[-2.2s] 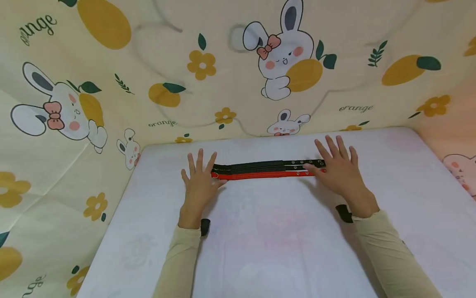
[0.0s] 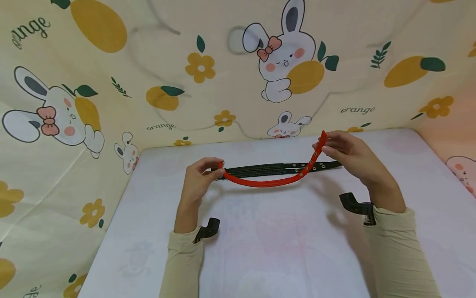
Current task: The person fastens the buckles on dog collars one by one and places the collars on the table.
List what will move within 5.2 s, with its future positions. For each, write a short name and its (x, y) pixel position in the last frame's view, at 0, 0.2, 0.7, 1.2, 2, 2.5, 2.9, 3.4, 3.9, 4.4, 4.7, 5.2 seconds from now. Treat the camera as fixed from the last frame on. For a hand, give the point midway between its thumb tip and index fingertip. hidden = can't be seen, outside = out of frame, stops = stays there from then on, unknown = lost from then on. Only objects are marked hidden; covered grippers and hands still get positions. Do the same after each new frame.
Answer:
red dog collar: (274, 183) (273, 187) (275, 188) (272, 194) (272, 197) (269, 193) (272, 192) (272, 197) (270, 196) (272, 193) (271, 195) (269, 196)
left hand: (229, 166) (234, 163) (250, 163) (258, 166) (261, 170) (252, 163) (256, 165) (259, 167) (256, 165) (262, 170) (263, 171) (264, 173)
right hand: (324, 144) (315, 146) (290, 160) (273, 171) (270, 173) (275, 169) (279, 169) (274, 171) (279, 170) (278, 173) (276, 174) (273, 176)

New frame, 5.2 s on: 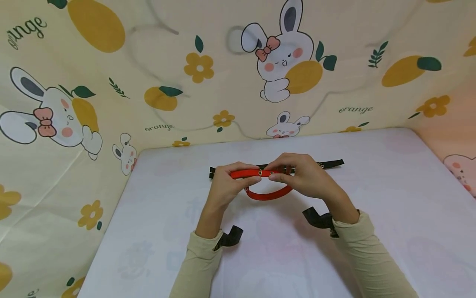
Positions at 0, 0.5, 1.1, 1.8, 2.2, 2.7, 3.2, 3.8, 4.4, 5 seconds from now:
left hand: (263, 173) (259, 163) (260, 168) (262, 166) (260, 165) (261, 164) (258, 161) (251, 160) (242, 156) (258, 163)
right hand: (272, 175) (268, 172) (270, 165) (271, 162) (271, 167) (266, 165) (265, 168) (269, 166) stops

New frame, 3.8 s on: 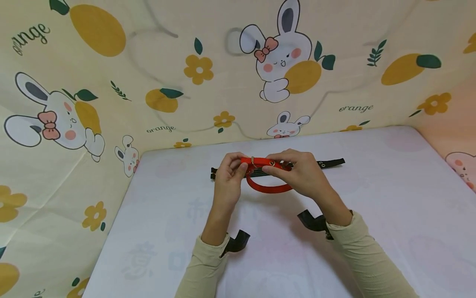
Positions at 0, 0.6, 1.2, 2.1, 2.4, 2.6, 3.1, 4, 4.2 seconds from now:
red dog collar: (270, 190) (270, 188) (274, 200) (268, 186) (265, 188) (266, 188) (265, 186) (261, 179) (263, 183)
left hand: (251, 160) (242, 157) (258, 163) (261, 161) (257, 161) (257, 161) (255, 159) (253, 161) (259, 164)
right hand: (269, 166) (271, 166) (271, 167) (275, 155) (273, 156) (273, 156) (275, 157) (275, 155) (268, 157)

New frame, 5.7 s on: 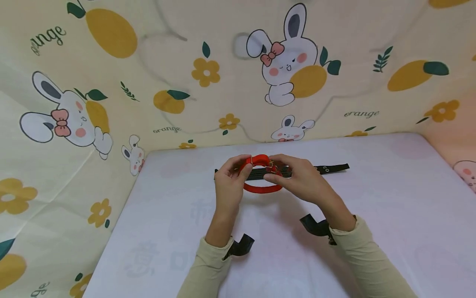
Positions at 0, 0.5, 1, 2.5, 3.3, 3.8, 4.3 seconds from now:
red dog collar: (263, 190) (268, 186) (268, 195) (239, 193) (233, 214) stops
left hand: (256, 160) (249, 160) (251, 160) (228, 173) (223, 197) (221, 195) (219, 179)
right hand: (269, 169) (279, 165) (284, 168) (256, 174) (248, 196) (253, 194) (317, 164)

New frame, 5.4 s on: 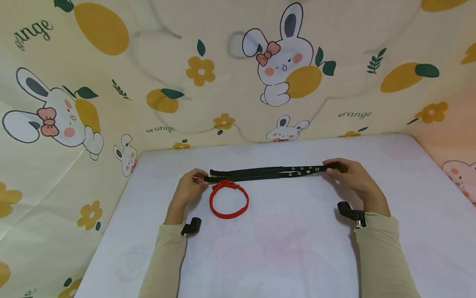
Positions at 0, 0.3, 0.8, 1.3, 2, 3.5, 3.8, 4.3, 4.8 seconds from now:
black dog collar: (266, 176) (269, 177) (270, 180) (270, 177) (275, 183) (288, 173) hidden hidden hidden
left hand: (212, 180) (212, 180) (212, 173) (210, 162) (207, 155) (234, 152) (239, 155) (250, 161) (242, 157)
right hand: (329, 168) (324, 169) (323, 165) (322, 158) (317, 153) (290, 149) (277, 158) (266, 167) (271, 163)

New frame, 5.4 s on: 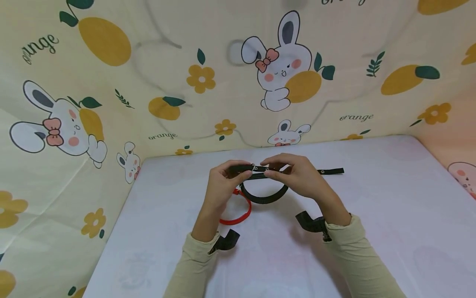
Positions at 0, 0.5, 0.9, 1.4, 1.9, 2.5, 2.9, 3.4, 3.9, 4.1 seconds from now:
left hand: (255, 168) (253, 167) (255, 166) (253, 162) (258, 163) (253, 163) (250, 162) (248, 162) (241, 159) (240, 158)

